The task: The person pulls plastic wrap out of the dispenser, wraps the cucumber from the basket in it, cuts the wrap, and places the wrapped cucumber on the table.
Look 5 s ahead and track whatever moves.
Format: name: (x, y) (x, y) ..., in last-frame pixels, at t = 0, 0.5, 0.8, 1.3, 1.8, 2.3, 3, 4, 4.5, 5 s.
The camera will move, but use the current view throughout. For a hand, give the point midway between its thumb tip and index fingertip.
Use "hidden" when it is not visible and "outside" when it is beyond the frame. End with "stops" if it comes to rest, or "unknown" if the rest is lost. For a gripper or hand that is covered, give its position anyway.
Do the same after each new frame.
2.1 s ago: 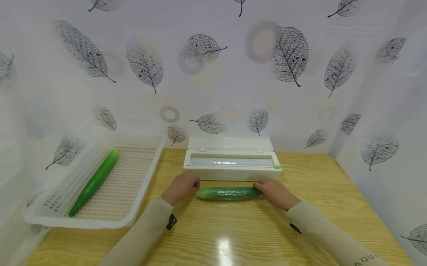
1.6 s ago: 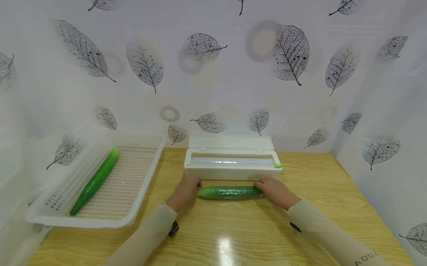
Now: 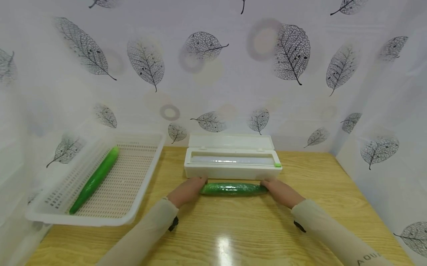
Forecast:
plastic-wrapped cucumber: (234, 189) (234, 189) (232, 188) (232, 186) (233, 188) (233, 187) (231, 187) (244, 192) (267, 195) (285, 194)
left hand: (202, 188) (204, 188) (204, 186) (203, 186) (205, 182) (204, 188) (208, 187) (227, 192) (248, 195) (268, 197)
right hand: (263, 188) (260, 192) (260, 192) (260, 190) (260, 191) (260, 191) (242, 188) (259, 193) (281, 198) (297, 193)

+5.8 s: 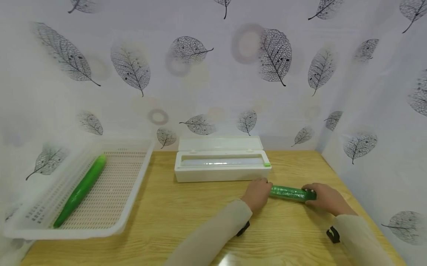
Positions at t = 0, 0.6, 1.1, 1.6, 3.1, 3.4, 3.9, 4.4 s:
plastic-wrapped cucumber: (293, 194) (305, 190) (307, 181) (302, 175) (308, 179) stops
left hand: (269, 190) (271, 189) (228, 172) (194, 168) stops
right hand: (305, 198) (317, 197) (316, 188) (308, 180) (251, 168) stops

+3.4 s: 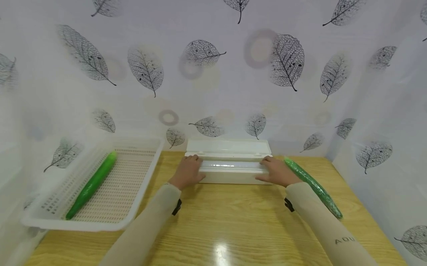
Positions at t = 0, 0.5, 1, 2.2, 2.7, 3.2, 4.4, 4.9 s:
clear plastic wrap sheet: (232, 166) (232, 166) (231, 165) (231, 162) (230, 161) (230, 159) (231, 154) (232, 152)
left hand: (203, 168) (204, 167) (205, 168) (196, 159) (196, 156) (194, 153) (190, 145) (189, 141)
right hand: (258, 172) (256, 169) (258, 170) (262, 162) (263, 160) (265, 157) (273, 148) (276, 143)

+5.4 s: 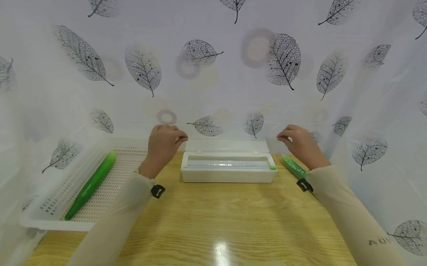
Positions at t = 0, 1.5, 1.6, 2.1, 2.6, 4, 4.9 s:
clear plastic wrap sheet: (230, 150) (232, 153) (232, 158) (232, 182) (232, 171) (233, 168) (230, 208)
left hand: (186, 139) (179, 150) (179, 157) (177, 204) (178, 176) (172, 173) (180, 252)
right hand: (278, 139) (290, 146) (290, 152) (288, 197) (290, 178) (302, 165) (278, 251)

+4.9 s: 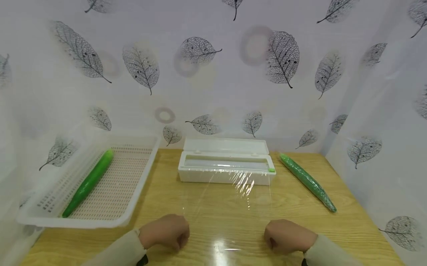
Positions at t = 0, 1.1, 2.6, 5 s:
left hand: (177, 249) (189, 233) (165, 160) unknown
right hand: (275, 249) (272, 240) (256, 169) (267, 174)

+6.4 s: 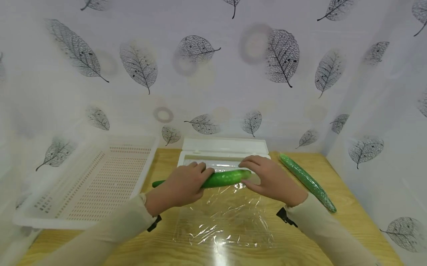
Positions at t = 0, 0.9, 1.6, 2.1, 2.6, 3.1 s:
green cucumber: (203, 180) (219, 192) (228, 220) (228, 226) (227, 226) (230, 226)
left hand: (206, 180) (214, 194) (217, 223) (214, 228) (198, 224) (218, 228)
right hand: (239, 175) (237, 194) (241, 224) (240, 231) (240, 230) (251, 229)

